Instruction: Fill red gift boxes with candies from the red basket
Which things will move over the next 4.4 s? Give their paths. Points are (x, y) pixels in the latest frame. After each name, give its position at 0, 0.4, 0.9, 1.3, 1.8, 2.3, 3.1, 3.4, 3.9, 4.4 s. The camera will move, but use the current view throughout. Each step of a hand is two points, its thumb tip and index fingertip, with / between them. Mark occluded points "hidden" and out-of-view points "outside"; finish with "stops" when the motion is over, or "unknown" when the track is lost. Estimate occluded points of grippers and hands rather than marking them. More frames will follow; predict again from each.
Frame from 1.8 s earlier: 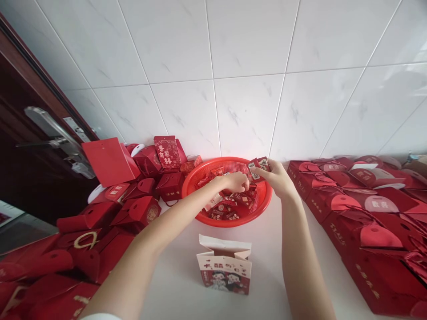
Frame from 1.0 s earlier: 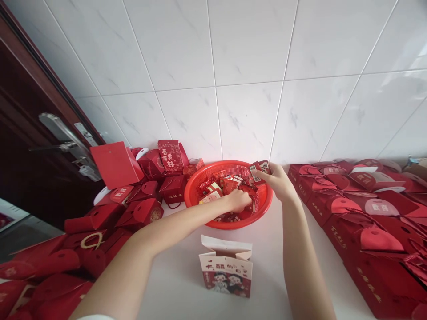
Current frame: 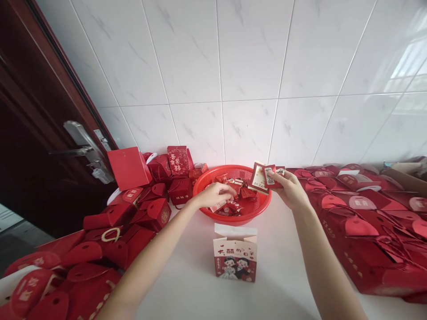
cartoon couple gift bag: (236, 256) (236, 256) (238, 249) (238, 248) (238, 248) (237, 251) (240, 250) (240, 250) (243, 261) (248, 260)
bunch of small red and white candies: (275, 175) (283, 180) (259, 201) (249, 218) (249, 222) (249, 220) (250, 216) (245, 223) hidden hidden
cream snack packet with dark red border: (260, 178) (267, 183) (243, 205) (234, 216) (233, 227) (232, 231) (235, 242) (235, 242) hidden hidden
left hand: (231, 197)/(237, 196) (230, 205)/(234, 204) (229, 229)/(231, 228) (231, 245)/(235, 218) (231, 248)/(236, 215) (231, 249)/(237, 218) (232, 254)/(240, 223) (232, 255)/(239, 220) (228, 278)/(243, 244) (235, 259)/(245, 247)
right hand: (267, 170)/(266, 171) (277, 177)/(276, 180) (251, 209)/(246, 201) (239, 224)/(229, 222) (238, 222)/(232, 228) (233, 229)/(229, 233) (236, 221)/(240, 221) (238, 227)/(231, 229) (253, 238)/(248, 227) (253, 237)/(257, 249)

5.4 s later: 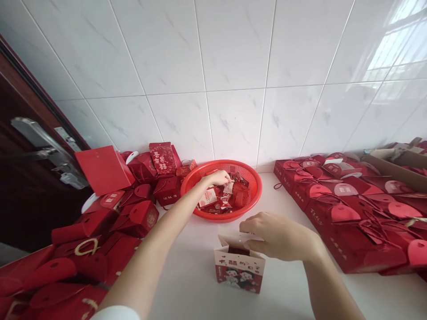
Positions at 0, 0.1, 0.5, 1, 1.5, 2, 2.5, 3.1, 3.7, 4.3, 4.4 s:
cartoon couple gift bag: (240, 266) (239, 265) (239, 264) (239, 263) (241, 262) (240, 238) stops
pale pink and yellow snack packet: (207, 197) (207, 197) (200, 203) (202, 202) (205, 203) (213, 206) (213, 206) (213, 206) (213, 206) hidden hidden
left hand: (229, 183)/(230, 185) (221, 189)/(222, 190) (206, 198)/(210, 195) (212, 188)/(212, 189) (205, 190)/(213, 189) (212, 191)/(210, 194) (212, 181)/(216, 182) (221, 191)/(221, 189) (227, 188)/(226, 188) (241, 177)/(229, 190) (239, 183)/(229, 196)
right hand: (251, 241)/(256, 248) (251, 242)/(256, 248) (251, 241)/(252, 248) (249, 242)/(244, 245) (253, 236)/(262, 247) (250, 219)/(250, 232) (249, 219)/(252, 227) (252, 220)/(250, 223) (253, 221)/(246, 218) (244, 190)/(243, 180) (242, 194)/(239, 192)

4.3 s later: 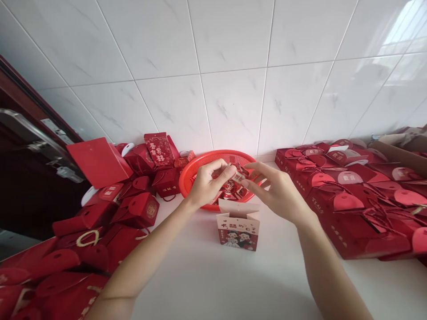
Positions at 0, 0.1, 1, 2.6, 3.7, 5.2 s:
cartoon couple gift bag: (238, 228) (238, 228) (241, 238) (236, 209) hidden hidden
left hand: (238, 167)/(226, 181) (236, 173)/(226, 187) (227, 225)/(237, 217) (221, 181)/(214, 173) (224, 217)/(211, 228) unknown
right hand: (242, 181)/(241, 170) (240, 185)/(237, 182) (234, 188)/(239, 190) (245, 181)/(244, 183) unknown

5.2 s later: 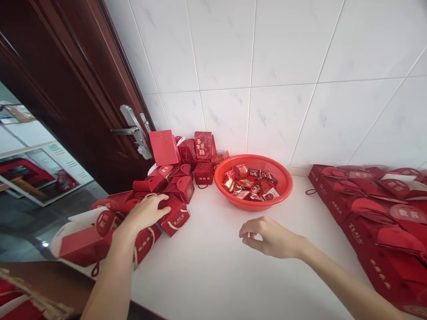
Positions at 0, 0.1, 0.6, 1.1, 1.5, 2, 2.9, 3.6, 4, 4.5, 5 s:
red gift box with rope handle: hidden (180, 219) (240, 241) (248, 245) (245, 244) (242, 246) (247, 244) (247, 236) stops
right hand: (245, 239)/(242, 244) (245, 235)/(241, 238) (244, 243)/(244, 219) (266, 223)/(265, 230) (275, 232)/(260, 228) (273, 246)/(253, 252) (270, 255)/(266, 247) (265, 247)/(266, 220) (275, 204)/(270, 199) (270, 169)/(267, 171) (270, 171)/(267, 173)

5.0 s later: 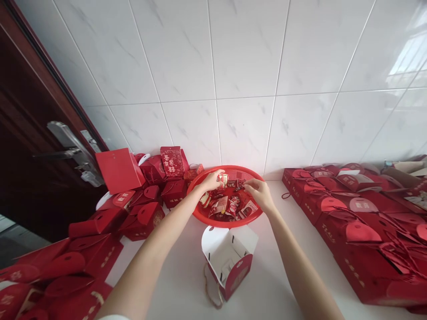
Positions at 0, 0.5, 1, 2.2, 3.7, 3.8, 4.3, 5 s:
shiny red snack packet: hidden hidden hidden hidden (246, 197) (245, 198) (237, 183) (245, 179)
left hand: (220, 182)/(225, 171) (222, 214)/(231, 196) (219, 191)/(226, 184) (227, 206)/(231, 201) (249, 205)/(246, 199) (248, 210)/(245, 201) (242, 177)/(238, 177) (240, 182)/(238, 181)
right hand: (246, 185)/(243, 187) (246, 186)/(243, 187) (245, 186)/(242, 188) (245, 187)/(242, 188) (254, 177)/(256, 178) (254, 176)/(255, 177) (251, 177)/(254, 178) (249, 176)/(253, 180)

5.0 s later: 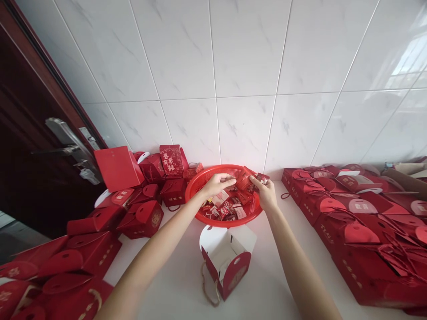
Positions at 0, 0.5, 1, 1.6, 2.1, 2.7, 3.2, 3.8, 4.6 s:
bunch of small dark red candies: (262, 180) (263, 180) (258, 183) (254, 184) (258, 185) stops
shiny red snack packet: (245, 179) (245, 176) (240, 188) hidden hidden hidden hidden hidden hidden
gold and red wrapped candy: hidden hidden (238, 174) (244, 184) (239, 180) (224, 203) (224, 203) (224, 203) hidden
left hand: (239, 181)/(237, 180) (236, 176)/(234, 176) (233, 176)/(229, 165) (241, 180)/(237, 184) (235, 173)/(231, 176) (232, 197)/(234, 196) unknown
right hand: (249, 175)/(252, 179) (252, 174)/(256, 179) (246, 186)/(245, 183) (241, 182)/(248, 185) (259, 177)/(260, 179) stops

